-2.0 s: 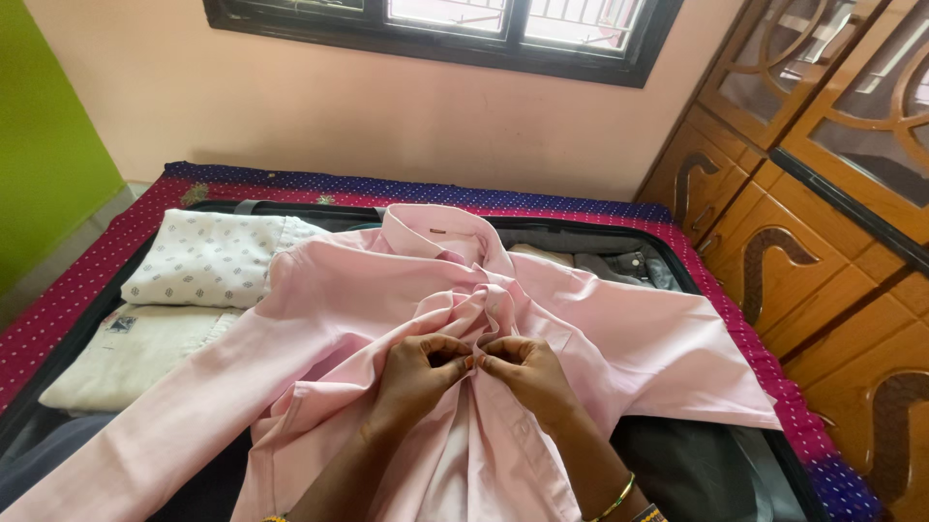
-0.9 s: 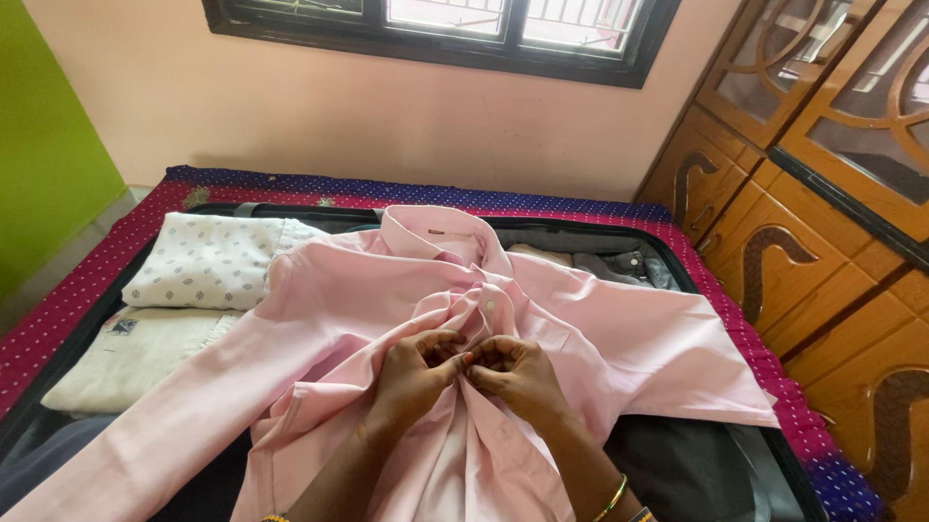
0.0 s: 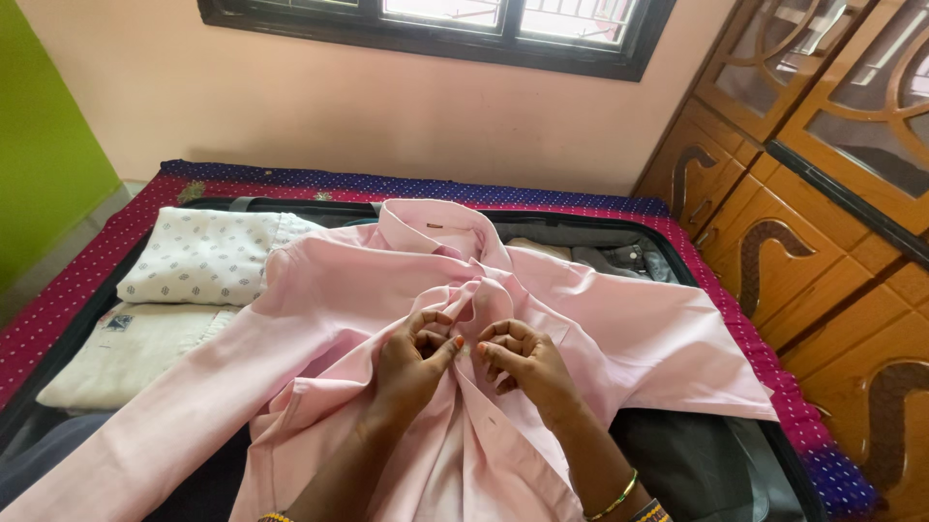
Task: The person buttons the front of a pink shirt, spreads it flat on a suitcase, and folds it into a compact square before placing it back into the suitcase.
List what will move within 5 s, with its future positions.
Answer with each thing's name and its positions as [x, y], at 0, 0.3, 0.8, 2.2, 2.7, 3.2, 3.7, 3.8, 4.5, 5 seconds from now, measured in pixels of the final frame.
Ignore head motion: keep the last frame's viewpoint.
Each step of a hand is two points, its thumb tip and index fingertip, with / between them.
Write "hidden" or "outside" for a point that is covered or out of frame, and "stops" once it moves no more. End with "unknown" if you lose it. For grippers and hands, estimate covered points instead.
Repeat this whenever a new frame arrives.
left hand: [458, 342]/[448, 324] [456, 336]/[465, 331] [458, 403]/[458, 376] [457, 404]/[456, 391] [461, 394]/[463, 378] [460, 390]/[457, 381] [457, 387]/[450, 379] [456, 391]/[450, 382] [454, 392]/[443, 379] [451, 392]/[429, 377]
right hand: [485, 348]/[484, 341] [462, 370]/[462, 342] [480, 347]/[479, 332] [488, 387]/[497, 389] [473, 401]/[483, 401] [467, 395]/[469, 395] [479, 392]/[461, 382] [475, 394]/[461, 387] [459, 401]/[456, 394] [468, 396]/[469, 397]

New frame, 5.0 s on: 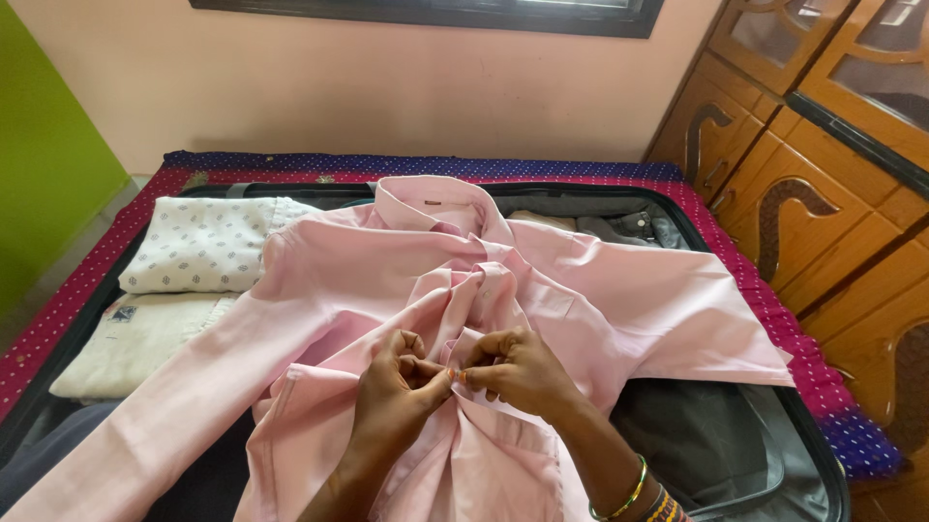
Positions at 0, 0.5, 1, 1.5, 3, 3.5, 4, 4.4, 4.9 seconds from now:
pink long-sleeved shirt: [453, 355] [457, 354] [446, 357] [439, 360] [425, 299] [434, 254] [409, 72] [391, 69] outside
left hand: [448, 373]/[425, 359] [460, 413]/[462, 373] [464, 479]/[495, 469] [352, 284]/[326, 233] [197, 109]/[215, 132] [150, 37]/[133, 35] outside outside unknown
right hand: [465, 377]/[466, 378] [483, 332]/[480, 336] [471, 375]/[468, 329] [434, 452]/[452, 457] [666, 138]/[652, 145] [734, 55]/[726, 42] outside outside unknown

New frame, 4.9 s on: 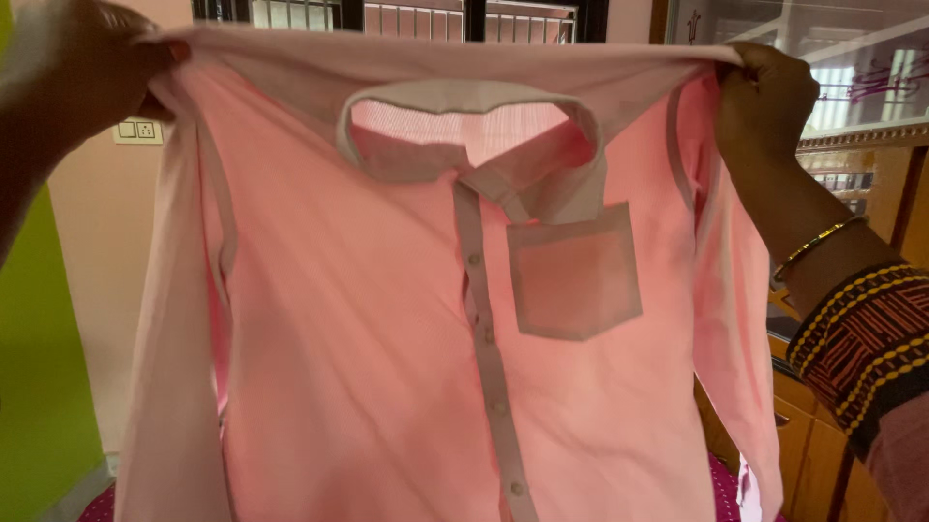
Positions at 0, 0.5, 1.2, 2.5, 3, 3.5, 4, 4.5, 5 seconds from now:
pink long-sleeved shirt: [457, 334] [446, 337] [423, 361] [413, 360] [469, 324] [569, 356] [429, 359] [421, 471] [435, 495]
left hand: [175, 55]/[172, 64] [207, 128]/[198, 139] [199, 190]/[183, 203] [406, 217]/[374, 156] [307, 438]/[292, 351] [281, 452]/[283, 372] [262, 439]/[281, 367] [258, 460]/[293, 429] [281, 508]/[286, 462]
right hand: [733, 62]/[717, 42] [717, 84]/[717, 56] [658, 120]/[656, 122] [443, 209]/[435, 198] [485, 100]/[470, 83] [617, 131]/[602, 114] [641, 259]/[628, 257] [631, 408]/[609, 397] [625, 473]/[625, 448]

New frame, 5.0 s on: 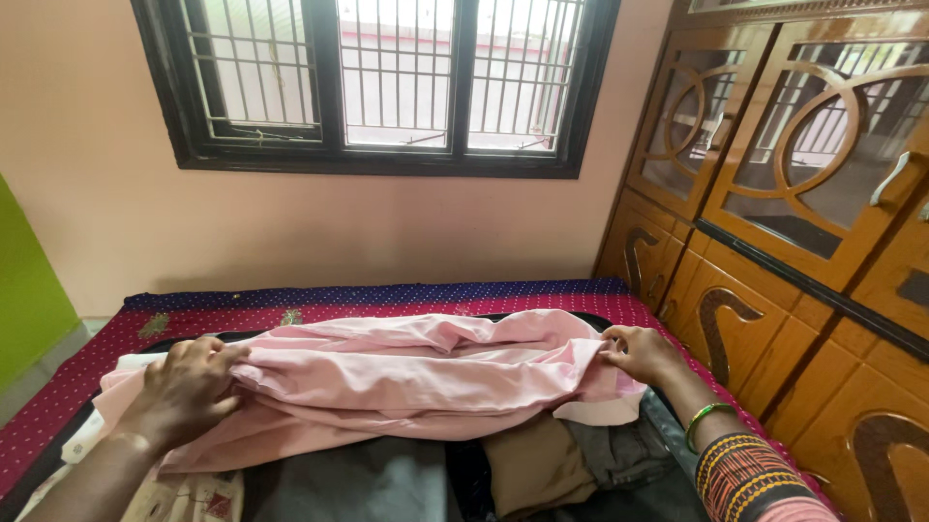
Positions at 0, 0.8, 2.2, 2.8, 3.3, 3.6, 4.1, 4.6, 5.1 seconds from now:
pink long-sleeved shirt: [406, 381] [395, 391] [386, 440] [387, 437] [385, 435] [382, 443] [381, 436] [379, 473] [371, 472]
left hand: [242, 396]/[243, 351] [157, 413]/[170, 360] [173, 336]/[182, 318] [218, 433]/[203, 424] outside outside outside outside outside
right hand: [601, 361]/[604, 337] [659, 349]/[656, 346] [636, 378]/[633, 388] [618, 402]/[627, 406] [674, 401]/[663, 397] [649, 420]/[647, 431] [640, 419]/[634, 422] [676, 436]/[670, 439] [684, 469]/[679, 465]

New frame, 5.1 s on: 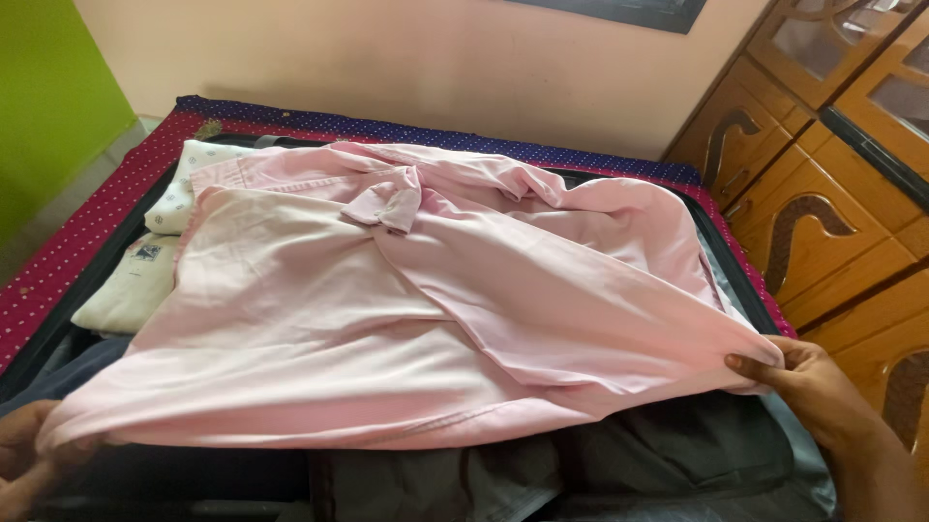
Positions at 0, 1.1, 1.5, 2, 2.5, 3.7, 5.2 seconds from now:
pink long-sleeved shirt: [414, 304] [428, 338] [432, 332] [431, 313] [421, 309] [432, 335] [429, 328]
left hand: [109, 443]/[105, 427] [162, 255]/[148, 231] [253, 232]/[246, 209] [207, 179]/[198, 181] [305, 278]/[295, 263] [279, 509]/[297, 501] [167, 413]/[136, 345]
right hand: [736, 362]/[728, 359] [700, 291]/[725, 267] [649, 239]/[689, 199] [677, 219]/[702, 198] [688, 288]/[705, 288] [839, 466]/[840, 439] [593, 327]/[595, 304]

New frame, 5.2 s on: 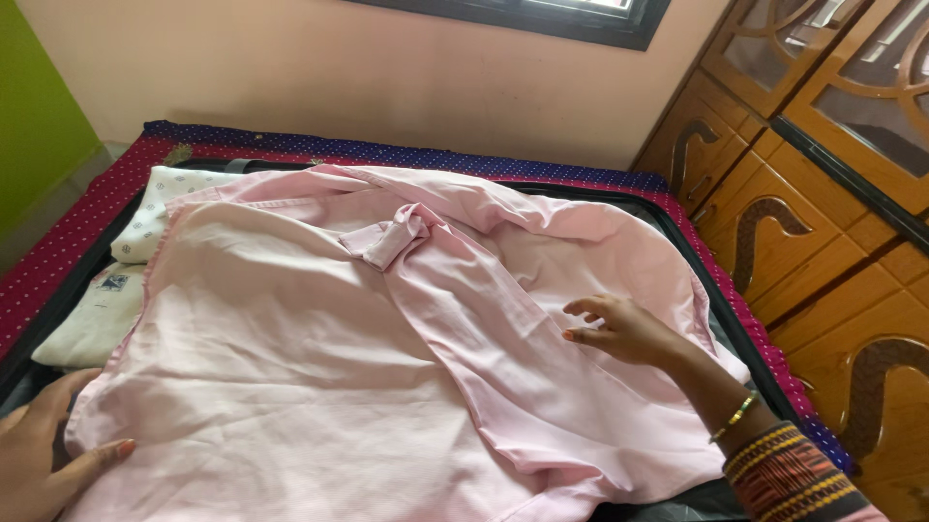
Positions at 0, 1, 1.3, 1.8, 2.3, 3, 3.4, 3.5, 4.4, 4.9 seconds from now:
pink long-sleeved shirt: [406, 341] [410, 313] [412, 319] [409, 321] [414, 305] [422, 298] [416, 294] [416, 294] [413, 319] [404, 329]
left hand: [129, 445]/[94, 375] [90, 392]/[119, 399] [118, 422]/[113, 386] [170, 392]/[170, 369] [124, 269]/[138, 275] [190, 281]/[158, 259] [137, 374]/[111, 374] [135, 364]/[123, 357] [92, 382]/[86, 383] [127, 363]/[129, 349]
right hand: [566, 336]/[568, 312] [686, 198]/[679, 197] [658, 277]/[695, 259] [643, 280]/[666, 261] [708, 205]/[697, 212] [655, 242]/[684, 227] [667, 374]/[705, 380] [661, 397]/[698, 393] [753, 405]/[745, 391] [711, 368]/[727, 351]

